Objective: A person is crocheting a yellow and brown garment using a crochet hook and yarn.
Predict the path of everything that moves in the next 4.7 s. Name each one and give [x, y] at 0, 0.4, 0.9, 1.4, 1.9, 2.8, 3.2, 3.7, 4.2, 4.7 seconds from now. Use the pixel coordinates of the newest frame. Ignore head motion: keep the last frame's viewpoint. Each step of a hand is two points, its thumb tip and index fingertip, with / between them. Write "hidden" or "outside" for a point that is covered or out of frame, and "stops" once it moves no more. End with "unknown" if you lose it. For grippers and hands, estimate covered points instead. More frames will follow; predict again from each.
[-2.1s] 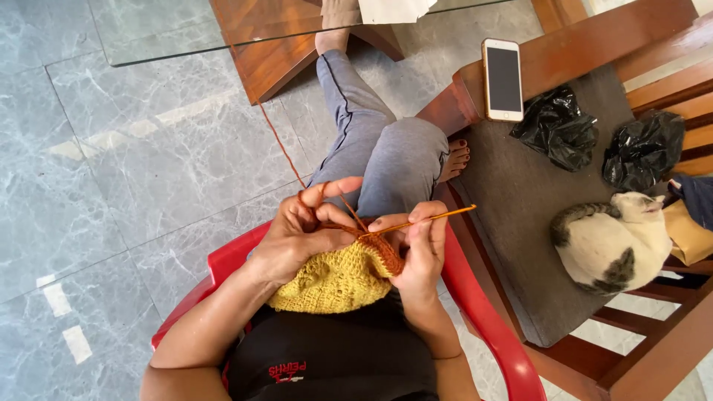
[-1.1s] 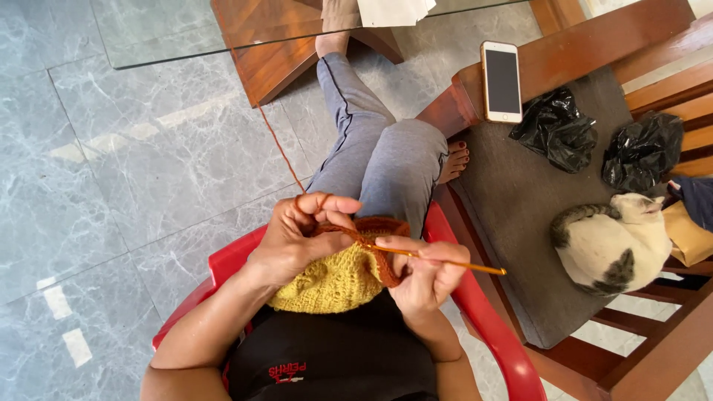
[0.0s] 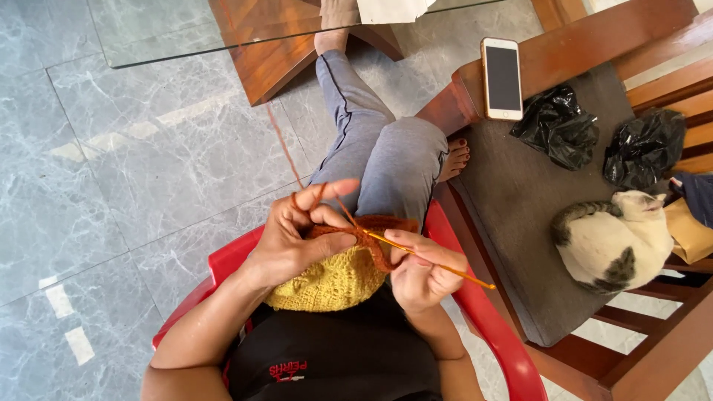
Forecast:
orange crochet hook: [429, 260] [396, 255] [406, 254] [379, 244] [422, 257] [348, 185] [377, 232] [402, 232] [407, 221] [414, 242]
yellow and brown crochet piece: [332, 272] [328, 276] [331, 274] [326, 273] [325, 274] [312, 254] [318, 167] [330, 206] [317, 216] [318, 212]
brown yarn strand: [284, 145] [288, 139] [289, 142] [282, 149] [280, 146] [238, 123] [181, 107] [246, 115] [274, 143] [274, 144]
left hand: [351, 246]/[350, 179] [374, 256]/[366, 187] [359, 251]/[361, 183] [369, 243]/[347, 170] [349, 248]/[355, 189] [297, 202]/[300, 193] [300, 233]/[310, 225] [366, 228]/[363, 180] [351, 236]/[358, 202] [351, 224]/[352, 197]
right hand: [424, 257]/[413, 254] [387, 242]/[389, 246] [399, 249]/[400, 249] [378, 246]/[378, 248] [421, 256]/[412, 257] [337, 218]/[345, 211] [384, 228]/[371, 201] [381, 227]/[381, 217] [422, 218]/[403, 220] [405, 231]/[397, 235]

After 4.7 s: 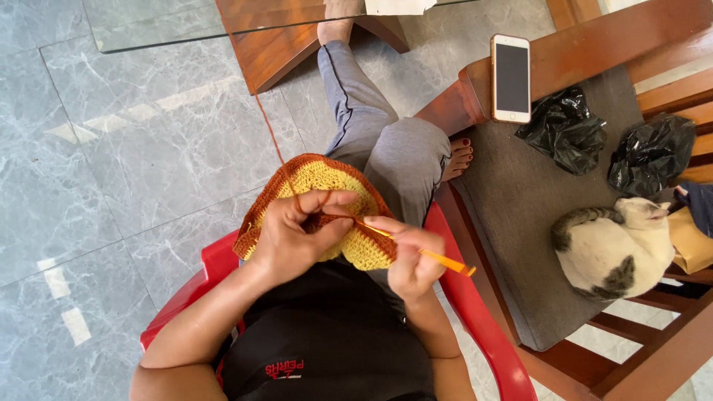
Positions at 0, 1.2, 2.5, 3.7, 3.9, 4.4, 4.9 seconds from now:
orange crochet hook: [417, 247] [419, 245] [386, 257] [379, 249] [378, 243] [382, 248] [374, 246]
yellow and brown crochet piece: [317, 212] [332, 220] [322, 216] [317, 218] [317, 217] stops
brown yarn strand: [274, 139] [242, 106] [286, 140] [288, 138] [286, 136] [282, 138] [278, 139]
left hand: [351, 226]/[354, 198] [339, 216]/[329, 212] [378, 254]/[340, 168] [376, 249]/[351, 164] [372, 247]/[347, 161] [371, 247]/[346, 158] [365, 247]/[345, 175]
right hand: [407, 236]/[399, 239] [426, 247]/[412, 243] [374, 250]/[377, 253] [371, 255]/[376, 254] [372, 250]/[376, 248] [375, 244]/[374, 249] [376, 247]/[367, 249]

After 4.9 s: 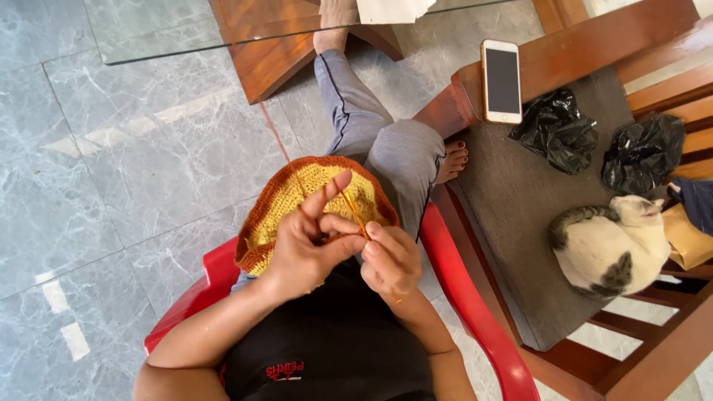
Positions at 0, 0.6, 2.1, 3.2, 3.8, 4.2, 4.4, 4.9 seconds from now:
orange crochet hook: [373, 245] [423, 264] [394, 266] [418, 245] [396, 261] [369, 248] [386, 250] [415, 260]
left hand: [365, 246]/[345, 177] [345, 240]/[355, 196] [359, 238]/[360, 199] [353, 245]/[364, 204] [364, 245]/[330, 166] [364, 251]/[329, 166] [369, 250]/[334, 164] [357, 249]/[331, 169]
right hand: [375, 246]/[367, 247] [433, 269]/[422, 265] [381, 252]/[383, 254] [424, 246]/[411, 243] [390, 261]/[406, 265] [367, 249]/[358, 257] [381, 246]/[379, 248] [416, 261]/[413, 261]

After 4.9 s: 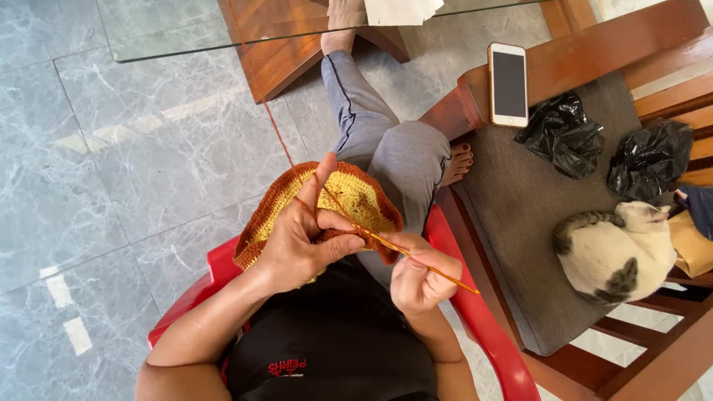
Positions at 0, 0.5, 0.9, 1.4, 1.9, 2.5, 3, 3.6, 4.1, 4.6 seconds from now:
orange crochet hook: [418, 260] [424, 255] [385, 249] [431, 271] [406, 248] [407, 248] [418, 222] [426, 263] [399, 250] [414, 271]
left hand: [360, 248]/[335, 168] [366, 247]/[351, 174] [373, 254]/[357, 174] [354, 255]/[368, 187] [371, 267]/[375, 190] [367, 239]/[369, 180] [362, 247]/[371, 195] [360, 241]/[362, 195] [355, 243]/[359, 197] [350, 243]/[353, 211]
right hand: [418, 260]/[415, 261] [428, 259]/[422, 256] [380, 251]/[381, 257] [435, 271]/[430, 271] [412, 249]/[406, 246] [406, 242]/[410, 242] [433, 219]/[427, 216] [416, 248]/[419, 252] [394, 247]/[398, 251] [406, 266]/[412, 267]

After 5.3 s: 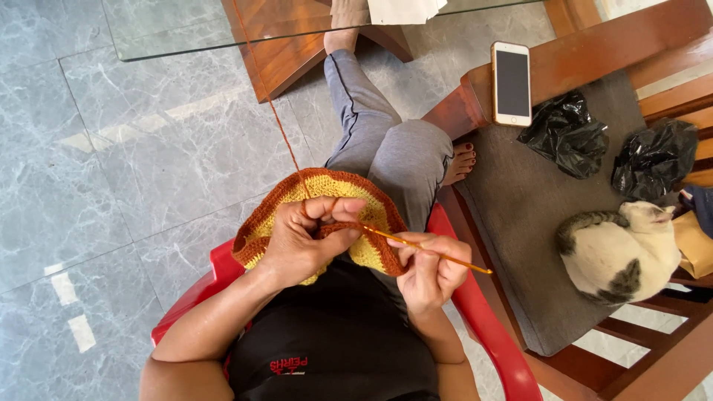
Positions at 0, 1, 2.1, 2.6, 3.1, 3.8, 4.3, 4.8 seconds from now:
orange crochet hook: [426, 250] [397, 242] [408, 238] [419, 218] [400, 252] [428, 249] [390, 247] [402, 246]
left hand: [359, 234]/[361, 205] [364, 230]/[351, 173] [371, 245]/[379, 209] [303, 249]/[325, 249] [365, 228]/[318, 148] [352, 231]/[337, 155] [372, 237]/[348, 161] [362, 242]/[354, 168]
right hand: [429, 250]/[423, 254] [396, 245]/[395, 244] [411, 236]/[409, 236] [420, 219]/[418, 216] [398, 244]/[402, 248] [425, 247]/[430, 245] [374, 231]/[379, 240] [405, 246]/[406, 249]

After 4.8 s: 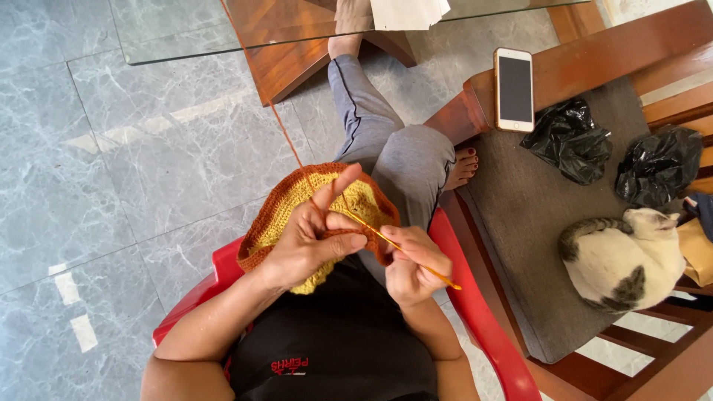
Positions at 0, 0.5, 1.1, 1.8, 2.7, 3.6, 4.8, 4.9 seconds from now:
orange crochet hook: [403, 250] [430, 260] [435, 233] [432, 243] [429, 228] [432, 235] [418, 230] [421, 227]
left hand: [364, 246]/[356, 172] [346, 242]/[360, 188] [363, 240]/[366, 186] [361, 244]/[369, 221] [365, 250]/[375, 237] [367, 245]/[376, 238] [368, 254]/[376, 224] [367, 253]/[374, 223]
right hand: [407, 250]/[407, 253] [438, 260]/[436, 258] [443, 233]/[443, 231] [440, 246]/[439, 242] [444, 225]/[439, 223] [440, 233]/[436, 224] [432, 223]/[428, 218] [434, 223]/[430, 218]

